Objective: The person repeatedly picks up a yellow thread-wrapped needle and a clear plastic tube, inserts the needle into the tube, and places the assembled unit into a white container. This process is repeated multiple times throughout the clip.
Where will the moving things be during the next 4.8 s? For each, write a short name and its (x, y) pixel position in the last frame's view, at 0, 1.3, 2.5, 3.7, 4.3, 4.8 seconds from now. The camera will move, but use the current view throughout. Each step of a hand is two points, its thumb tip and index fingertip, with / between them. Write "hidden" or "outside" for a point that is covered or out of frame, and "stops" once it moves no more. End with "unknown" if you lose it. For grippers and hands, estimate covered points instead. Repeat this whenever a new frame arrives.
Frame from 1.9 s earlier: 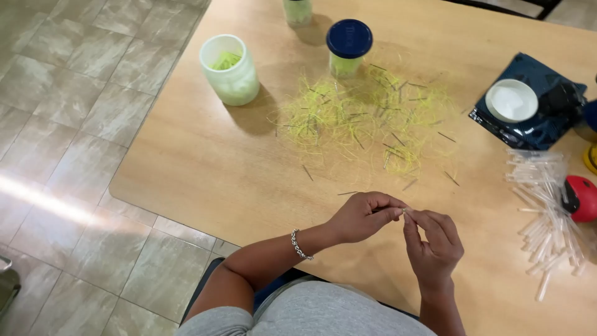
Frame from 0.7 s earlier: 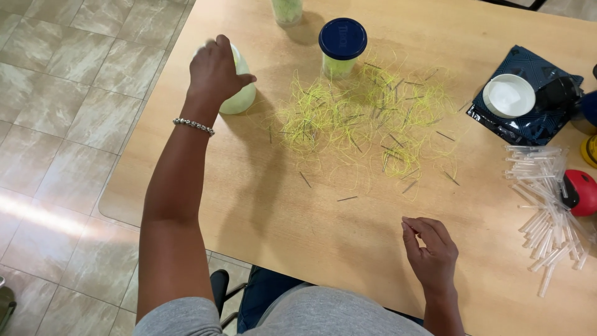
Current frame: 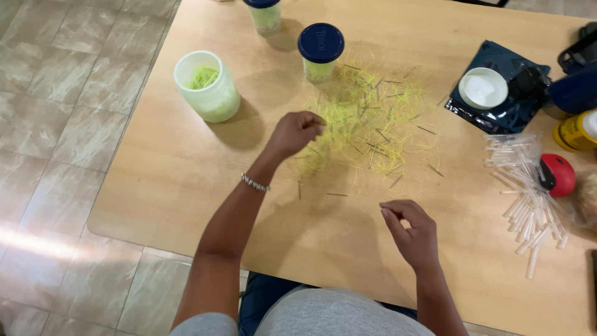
tangled pile of yellow threaded needles: (359, 121) (389, 134) (389, 134) (389, 134) (389, 134) (363, 120)
needle with yellow thread: hidden (399, 185) outside (477, 227) (484, 211) (530, 239)
left hand: (323, 128)/(323, 124) (413, 221)/(426, 163) (283, 101)/(281, 105) (337, 126)/(336, 129) (370, 155)/(354, 119) (363, 189)/(367, 160)
right hand: (385, 208)/(383, 205) (397, 188)/(401, 188) outside (492, 224)/(504, 205) (486, 209)/(485, 207) (528, 237)/(534, 240)

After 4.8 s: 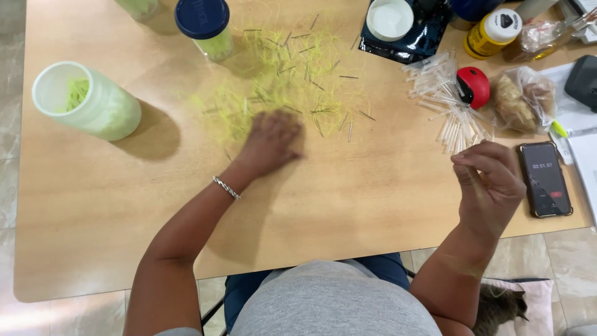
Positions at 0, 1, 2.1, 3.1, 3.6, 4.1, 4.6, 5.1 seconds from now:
needle with yellow thread: (454, 161) (359, 153) (304, 148) (297, 155) (291, 153) (290, 152) (299, 160) (301, 160)
left hand: (304, 157)/(300, 126) (346, 163)/(350, 146) (297, 152)/(300, 148) (290, 149)/(290, 136) (289, 151)/(281, 130) (289, 148)/(299, 139) (299, 158)/(298, 140) (304, 161)/(304, 143)
right hand: (452, 159)/(457, 160) (365, 159)/(361, 154) (309, 149)/(305, 144) (303, 156)/(296, 153) (301, 157)/(296, 164) (339, 163)/(328, 178) (428, 111)/(416, 110) (352, 136)/(351, 131)

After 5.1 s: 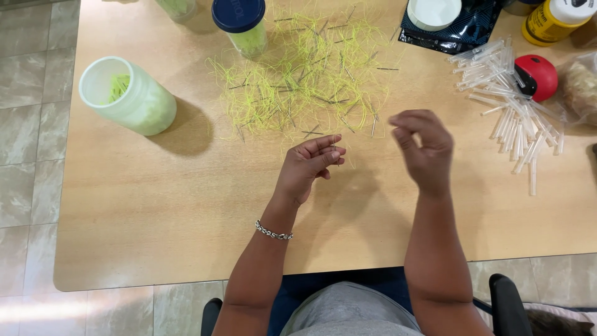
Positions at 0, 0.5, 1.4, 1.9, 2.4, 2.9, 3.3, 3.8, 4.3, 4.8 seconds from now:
needle with yellow thread: (335, 153) (341, 158) (347, 163) (327, 142) (328, 149) (325, 138) (338, 153) (348, 164) (321, 139) (324, 138)
left hand: (338, 155)/(337, 137) (345, 162)/(345, 143) (347, 170)/(353, 149) (327, 147)/(321, 122) (330, 144)/(343, 134) (327, 144)/(325, 122) (342, 158)/(342, 138) (348, 175)/(356, 153) (324, 146)/(319, 121) (326, 142)/(329, 128)
right hand: (392, 126)/(391, 120) (372, 142)/(363, 126) (353, 143)/(348, 141) (340, 157)/(336, 156) (377, 153)/(372, 156) (550, 110)/(509, 107) (358, 136)/(352, 127) (353, 148)/(348, 141) (341, 157)/(333, 151) (354, 164)/(347, 163)

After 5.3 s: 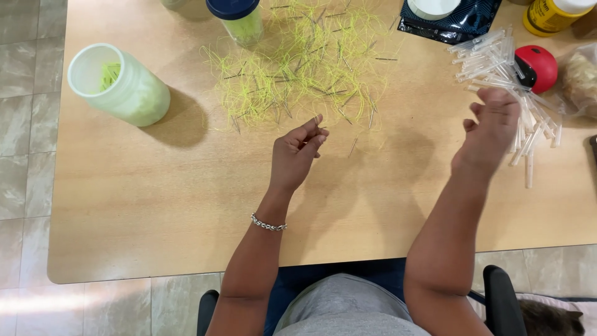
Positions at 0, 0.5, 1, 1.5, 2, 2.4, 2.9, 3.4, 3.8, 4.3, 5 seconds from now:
needle with yellow thread: (321, 130) (339, 148) (337, 154) (313, 130) (325, 129) (307, 119) (325, 133) (344, 156) (343, 157) (331, 133) (330, 134)
left hand: (321, 137)/(321, 117) (342, 158)/(343, 137) (337, 163)/(342, 141) (316, 137)/(310, 113) (327, 137)/(327, 120) (301, 125)/(308, 112) (328, 142)/(325, 119) (342, 166)/(348, 144) (340, 171)/(348, 148) (335, 145)/(330, 115) (330, 146)/(332, 124)
right hand: (493, 93)/(492, 96) (350, 136)/(341, 129) (352, 133)/(348, 133) (330, 152)/(323, 150) (344, 149)/(340, 161) (491, 132)/(496, 148) (385, 123)/(378, 113) (351, 142)/(347, 138) (350, 138)/(347, 138) (342, 151)/(338, 152) (421, 172)/(414, 174)

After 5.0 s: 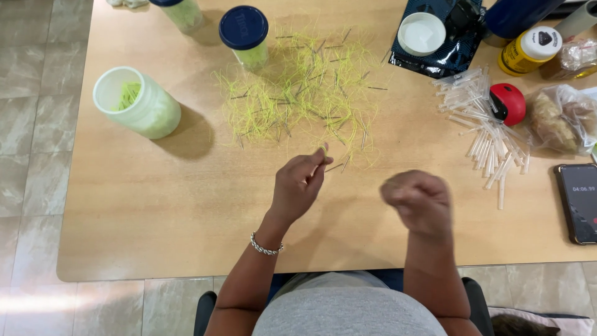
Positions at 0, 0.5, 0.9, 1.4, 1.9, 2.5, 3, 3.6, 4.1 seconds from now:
needle with yellow thread: (325, 157) (339, 188) (342, 186) (341, 171) (339, 168) (345, 174) (345, 164) (349, 167) (349, 170)
left hand: (325, 167)/(327, 148) (338, 199)/(347, 179) (340, 199)/(348, 177) (338, 180)/(347, 166) (338, 176)/(343, 159) (340, 185)/(347, 172) (337, 178)/(345, 169) (336, 174)/(342, 179) (342, 177)/(348, 166)
right hand: (401, 194)/(395, 196) (354, 169)/(342, 165) (352, 175)/(349, 172) (347, 183)/(343, 185) (374, 177)/(369, 178) (353, 167)/(352, 169) (357, 166)/(354, 167) (347, 181)/(351, 180) (348, 179)/(352, 178)

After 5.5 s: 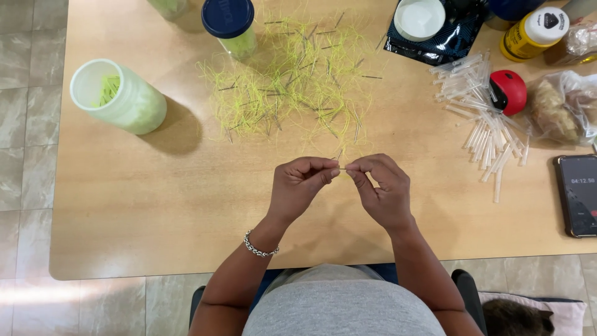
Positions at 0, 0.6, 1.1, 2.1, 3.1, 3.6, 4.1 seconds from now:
needle with yellow thread: (342, 169) (379, 159) (421, 149) (431, 131) (406, 157) (366, 193) (360, 195)
clear plastic tube: hidden hidden hidden (460, 89) (353, 175) (352, 193) (350, 195)
left hand: (338, 172)/(336, 161) (372, 160)/(371, 150) (419, 153)/(414, 142) (453, 96)/(453, 93) (356, 175)/(355, 158) (354, 196)/(360, 186) (355, 197)/(361, 191)
right hand: (352, 167)/(349, 168) (363, 166)/(378, 148) (427, 153)/(431, 150) (435, 132)/(432, 130) (410, 157)/(409, 157) (373, 191)/(372, 191) (367, 192)/(365, 193)

